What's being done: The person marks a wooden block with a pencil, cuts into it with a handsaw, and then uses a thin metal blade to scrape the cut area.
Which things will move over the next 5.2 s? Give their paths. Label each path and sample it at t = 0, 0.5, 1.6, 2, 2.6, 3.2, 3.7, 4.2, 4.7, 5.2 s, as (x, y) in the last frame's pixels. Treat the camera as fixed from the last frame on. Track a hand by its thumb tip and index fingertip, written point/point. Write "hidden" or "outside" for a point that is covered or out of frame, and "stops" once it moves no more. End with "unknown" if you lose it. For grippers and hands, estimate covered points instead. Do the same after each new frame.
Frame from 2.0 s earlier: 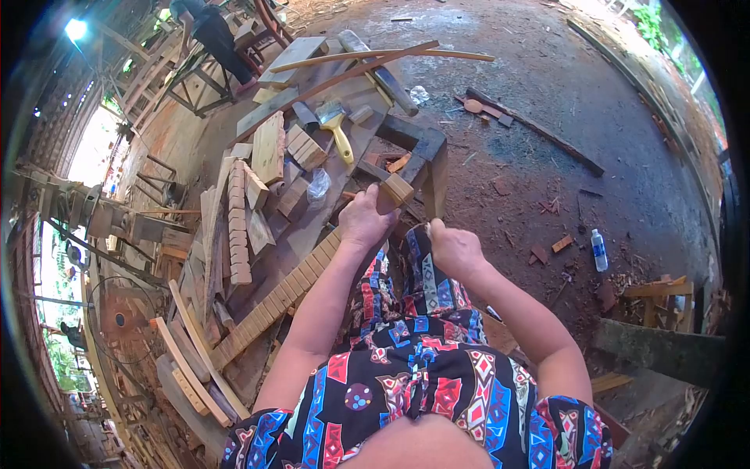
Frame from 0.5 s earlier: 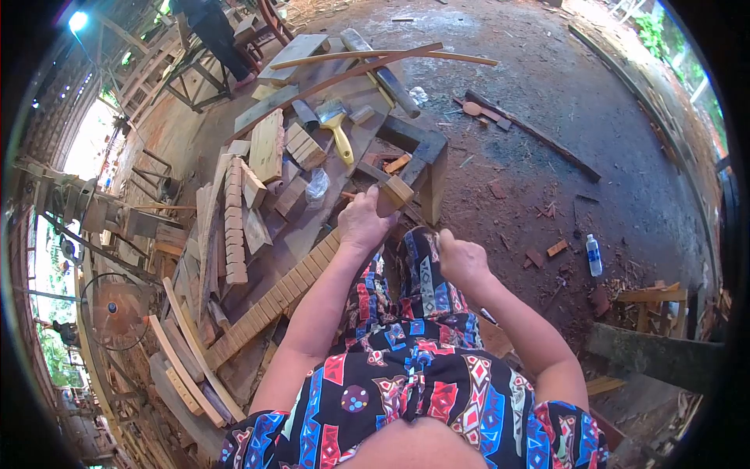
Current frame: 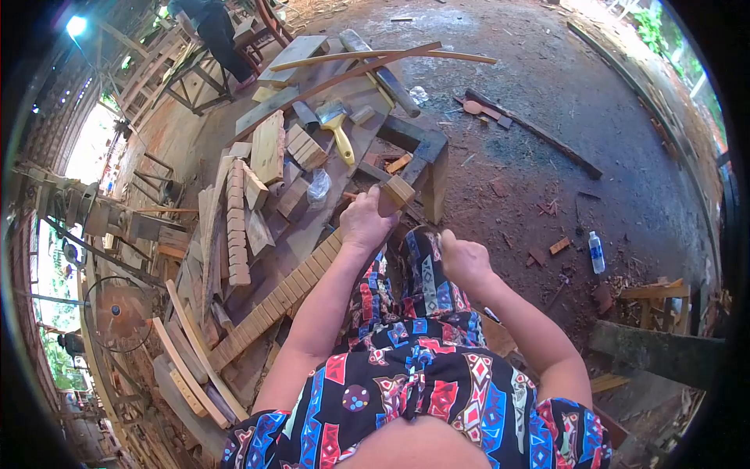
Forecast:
thin flat metal blade tool: (411, 216) (412, 215) (396, 199) (398, 195) (402, 195) (413, 189) (401, 188) (406, 211) (414, 213) (414, 217)
right hand: (448, 251)/(450, 247) (447, 248)/(449, 244) (428, 228)/(429, 223) (429, 225)/(430, 219) (432, 226)/(434, 221) (430, 215)/(438, 216) (430, 229)/(439, 229) (431, 234)/(438, 233) (444, 244)/(446, 241) (445, 251)/(447, 244)

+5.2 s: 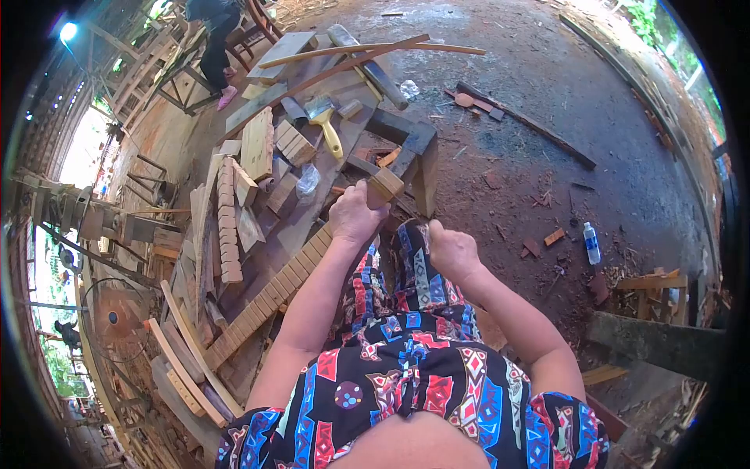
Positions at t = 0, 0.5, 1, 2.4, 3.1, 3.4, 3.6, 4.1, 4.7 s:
thin flat metal blade tool: (403, 209) (405, 207) (393, 202) (403, 210) (395, 206) (457, 159) (399, 206) (402, 189) (398, 199)
right hand: (436, 242)/(437, 236) (435, 236)/(437, 232) (426, 231)/(428, 224) (437, 243)/(440, 238) (426, 243)/(436, 242) (466, 212)/(468, 216) (429, 248)/(435, 249) (429, 232)/(435, 227) (428, 234)/(428, 226)

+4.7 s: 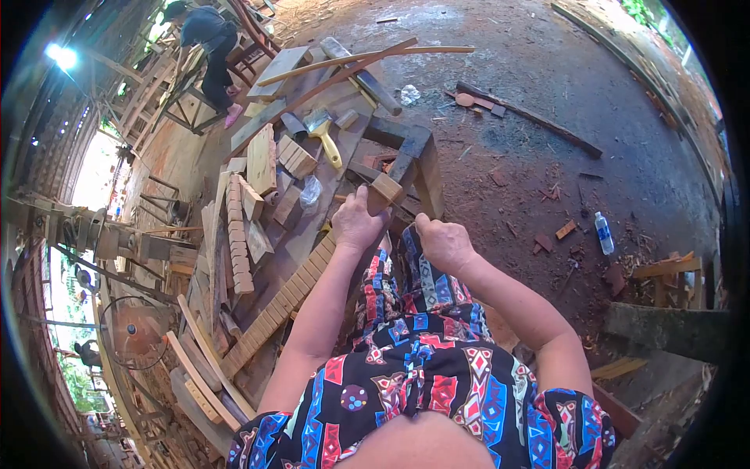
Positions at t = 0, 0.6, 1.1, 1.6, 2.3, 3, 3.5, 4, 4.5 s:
right hand: (427, 235)/(428, 228) (411, 226)/(417, 218) (419, 224)/(419, 217) (420, 225)/(421, 217) (441, 241)/(439, 234) (424, 225)/(423, 219) (420, 222)/(419, 216) (426, 249)/(435, 248) (440, 251)/(446, 252)

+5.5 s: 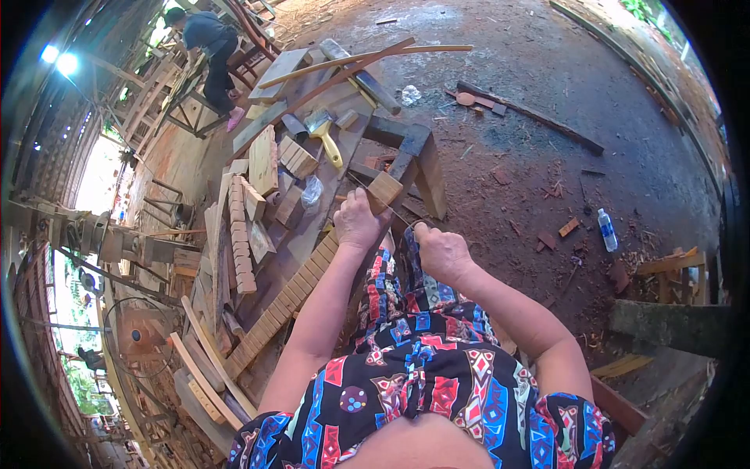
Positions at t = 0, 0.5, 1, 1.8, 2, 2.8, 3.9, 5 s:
right hand: (424, 243)/(425, 236) (428, 244)/(429, 237) (415, 236)/(422, 230) (428, 242)/(428, 235) (429, 245)/(429, 239) (418, 239)/(421, 233) (430, 240)/(433, 236) (440, 246)/(438, 240)

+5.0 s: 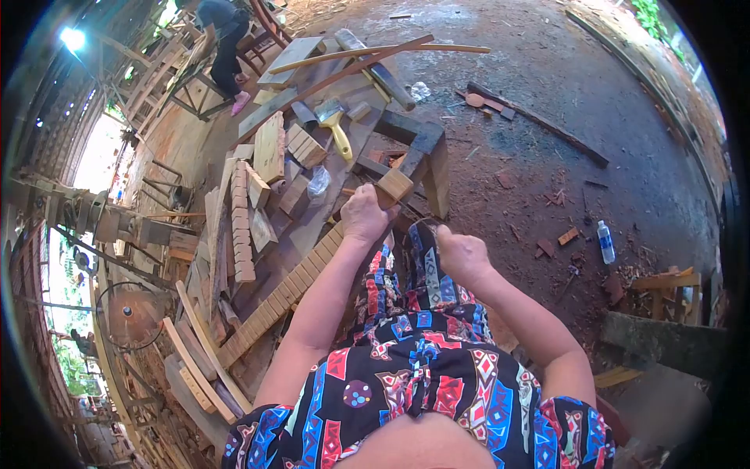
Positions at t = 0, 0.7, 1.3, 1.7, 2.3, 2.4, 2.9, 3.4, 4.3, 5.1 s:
long grooved wooden block: (307, 271) (307, 275) (300, 282) (295, 286) (292, 286) (291, 284) (299, 278) (314, 266) (318, 263) (318, 261)
thin flat metal blade tool: (407, 208) (468, 216) (452, 228) (452, 234) (473, 222) (468, 214) (424, 176) (398, 194) (394, 193) (390, 189)
left hand: (399, 209)/(374, 197) (401, 207)/(370, 172) (352, 267)/(323, 233) (350, 267)/(318, 235) (346, 266)/(314, 235) (346, 268)/(314, 236) (359, 224)/(339, 205) (376, 187)/(369, 192) stops
right hand: (446, 247)/(445, 241) (455, 247)/(455, 254) (440, 259)/(442, 262) (441, 267)/(443, 270) (466, 268)/(464, 266) (463, 265)/(461, 263) (450, 235)/(452, 225) (430, 231)/(431, 224) (433, 241)/(434, 231) (429, 234)/(430, 228)

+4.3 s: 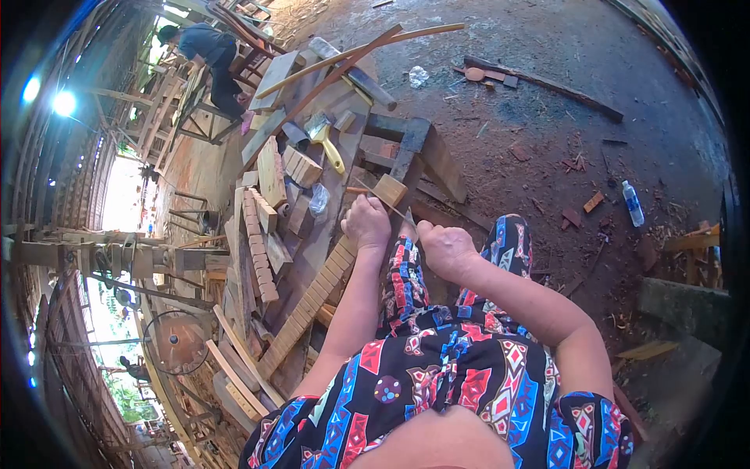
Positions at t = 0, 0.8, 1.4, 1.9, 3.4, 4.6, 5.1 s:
right hand: (432, 243)/(432, 233) (428, 237)/(428, 230) (418, 230)/(417, 222) (418, 226)/(417, 219) (427, 236)/(427, 228) (414, 228)/(413, 220) (419, 229)/(419, 222)

